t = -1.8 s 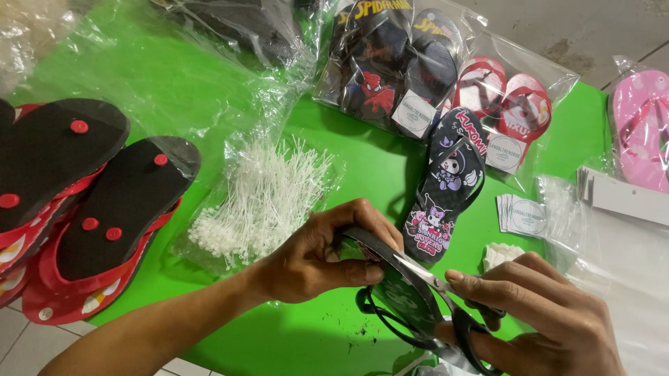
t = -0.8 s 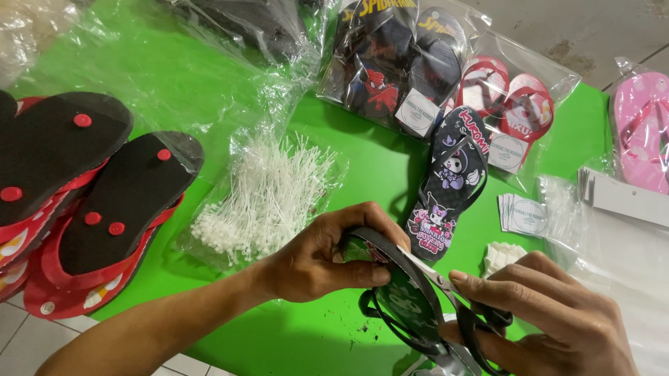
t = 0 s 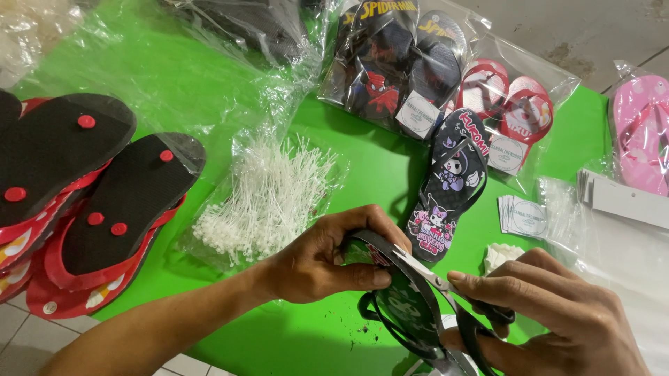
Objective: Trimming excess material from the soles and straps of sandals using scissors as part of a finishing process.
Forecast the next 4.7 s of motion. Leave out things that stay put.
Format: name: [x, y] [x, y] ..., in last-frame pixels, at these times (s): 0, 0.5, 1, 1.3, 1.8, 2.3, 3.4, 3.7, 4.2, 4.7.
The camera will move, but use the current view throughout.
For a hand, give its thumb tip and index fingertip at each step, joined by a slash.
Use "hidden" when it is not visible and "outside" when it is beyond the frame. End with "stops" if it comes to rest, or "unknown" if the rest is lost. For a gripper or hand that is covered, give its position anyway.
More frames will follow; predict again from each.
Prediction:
black cartoon-print flip-flop: [409, 298] [409, 298] [408, 301] [408, 302] [408, 266] [439, 223] [421, 240] [421, 241] [422, 237] [432, 237]
black-handled scissors: [454, 295] [454, 293] [455, 293] [459, 293] [463, 281] [480, 255] [554, 276] [553, 272] [518, 288] [515, 306]
left hand: [389, 280]/[398, 254] [390, 283]/[400, 255] [391, 286]/[402, 261] [391, 287]/[403, 259] [360, 196]/[366, 175] [386, 249]/[401, 210] [375, 232]/[368, 204] [381, 233]/[374, 210] [375, 226]/[377, 223] [365, 223]/[363, 242]
right hand: [449, 333]/[446, 279] [460, 331]/[451, 276] [457, 339]/[451, 278] [453, 339]/[452, 280] [448, 306]/[446, 260] [456, 278]/[469, 239] [502, 289]/[547, 262] [507, 287]/[548, 261] [486, 290]/[529, 269] [488, 293]/[521, 297]

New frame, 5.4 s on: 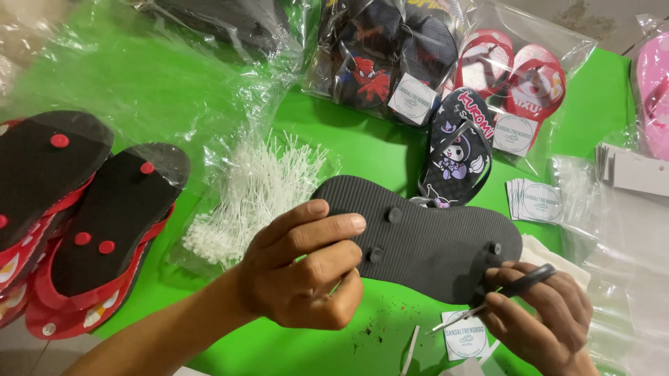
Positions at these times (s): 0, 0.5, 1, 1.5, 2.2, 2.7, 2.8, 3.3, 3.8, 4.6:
black cartoon-print flip-flop: [420, 242] [405, 283] [411, 276] [349, 300] [337, 306] [333, 308] [334, 308] [346, 303] [343, 306] [345, 313]
black-handled scissors: [493, 299] [480, 301] [489, 301] [425, 278] [423, 289] [415, 285] [417, 288] [415, 286] [412, 275] [417, 279]
left hand: [335, 265]/[348, 286] [348, 312]/[356, 312] [366, 228]/[370, 250] [363, 215]/[355, 240] [370, 231]/[369, 254] [368, 233]/[365, 256] [371, 233]/[365, 256] [363, 218]/[364, 250] [358, 215]/[370, 246] [368, 223]/[381, 250]
right hand: [478, 298]/[491, 296] [454, 318]/[472, 282] [450, 316]/[473, 280] [443, 299]/[426, 258] [442, 306]/[416, 275] [424, 303]/[409, 274] [429, 305]/[412, 282] [421, 298]/[410, 279] [419, 274]/[413, 253] [419, 284]/[413, 272]

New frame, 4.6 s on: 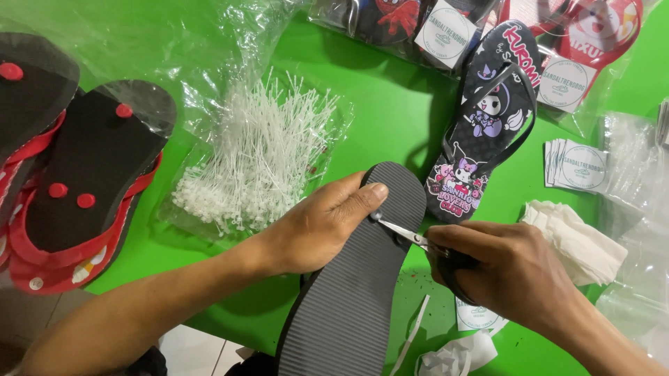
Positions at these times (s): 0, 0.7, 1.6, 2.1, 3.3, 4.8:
black cartoon-print flip-flop: [353, 284] [350, 289] [349, 286] [349, 287] [368, 268] [366, 258]
black-handled scissors: [434, 249] [437, 242] [438, 258] [442, 260] [453, 235] [449, 251]
left hand: [385, 185]/[397, 216] [382, 184]/[410, 212] [384, 183]/[417, 214] [386, 185]/[416, 219] [363, 158]/[402, 186] [364, 160]/[373, 196]
right hand: [435, 254]/[430, 241] [442, 243]/[440, 223] [425, 273]/[428, 269] [429, 284]/[429, 283] [434, 240]/[453, 222] [443, 257]/[450, 248]

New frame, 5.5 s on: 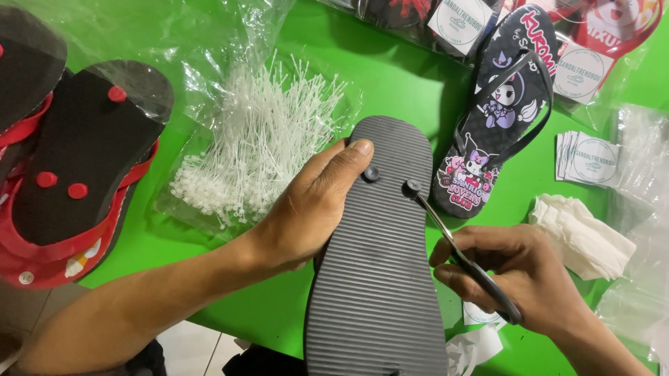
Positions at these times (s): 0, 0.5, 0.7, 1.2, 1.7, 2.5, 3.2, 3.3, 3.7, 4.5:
black cartoon-print flip-flop: [376, 253] [377, 250] [379, 250] [359, 182] [473, 121] [468, 128] [478, 139] [479, 138] [562, 190] [540, 183]
black-handled scissors: [460, 255] [470, 251] [472, 251] [505, 267] [529, 231] [499, 244] [497, 250] [499, 250] [530, 254] [476, 299]
left hand: [367, 141]/[398, 172] [371, 146]/[376, 135] [377, 152]/[379, 190] [303, 85]/[336, 84] [437, 236]/[441, 181] [434, 249]/[397, 250] [437, 253]/[392, 271] [440, 254]/[385, 268] [422, 247]/[417, 231] [419, 258]/[413, 232]
right hand: [436, 271]/[435, 274] [454, 270]/[462, 238] [464, 249]/[468, 243] [463, 289]/[469, 252] [472, 256]/[482, 251] [447, 270]/[457, 237] [449, 274]/[454, 242] [451, 273]/[459, 242] [469, 256]/[490, 234] [434, 276]/[463, 271]

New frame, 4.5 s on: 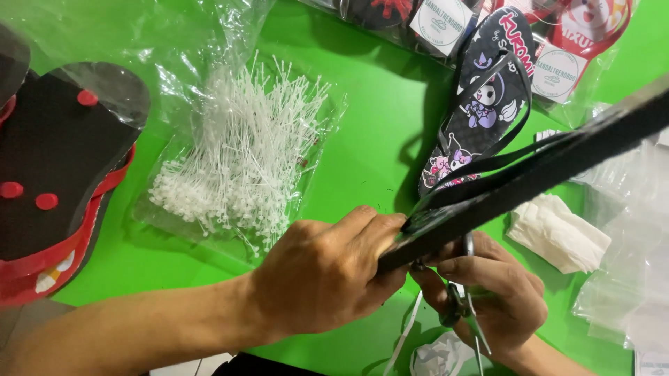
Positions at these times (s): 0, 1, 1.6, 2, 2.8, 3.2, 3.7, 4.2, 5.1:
black cartoon-print flip-flop: [523, 180] [464, 130] [467, 127] [473, 135] [459, 131] [461, 137] [465, 136] [460, 137] [448, 137]
black-handled scissors: [464, 296] [467, 309] [474, 258] [469, 259] [469, 266] [477, 265] [474, 270] [470, 275] [477, 280]
left hand: [407, 257]/[401, 231] [424, 267]/[383, 250] [419, 265]/[383, 248] [418, 274]/[392, 246] [421, 270]/[372, 266] [423, 277]/[386, 269] [426, 284]/[390, 282] [424, 284]/[391, 283] [424, 272]/[405, 272]
right hand: [422, 274]/[450, 269] [429, 281]/[442, 276] [442, 261]/[471, 232] [440, 267]/[464, 232] [469, 260]/[463, 238] [449, 271]/[476, 234] [448, 273]/[475, 239] [460, 272]/[475, 237] [472, 271]/[481, 242]

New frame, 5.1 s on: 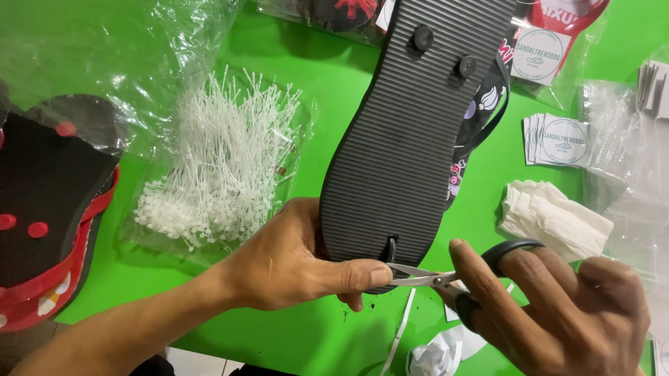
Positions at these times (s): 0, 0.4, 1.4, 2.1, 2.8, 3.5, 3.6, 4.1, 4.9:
black cartoon-print flip-flop: [408, 136] [407, 141] [413, 139] [447, 144] [443, 140] [433, 135] [434, 136] [433, 150] [430, 152]
black-handled scissors: [456, 280] [459, 280] [465, 279] [463, 285] [458, 301] [468, 295] [468, 288] [459, 281] [457, 284]
left hand: [390, 277]/[376, 276] [392, 276]/[374, 278] [394, 276]/[370, 283] [389, 272]/[347, 261] [392, 284]/[366, 285] [388, 274]/[358, 279] [389, 278]/[357, 288] stops
right hand: [451, 271]/[457, 239] [456, 279]/[469, 246] [441, 281]/[470, 254] [450, 315]/[465, 276] [432, 340]/[448, 295] [435, 331]/[465, 283] [438, 299]/[472, 269] [437, 291]/[468, 251] [437, 295]/[466, 262]

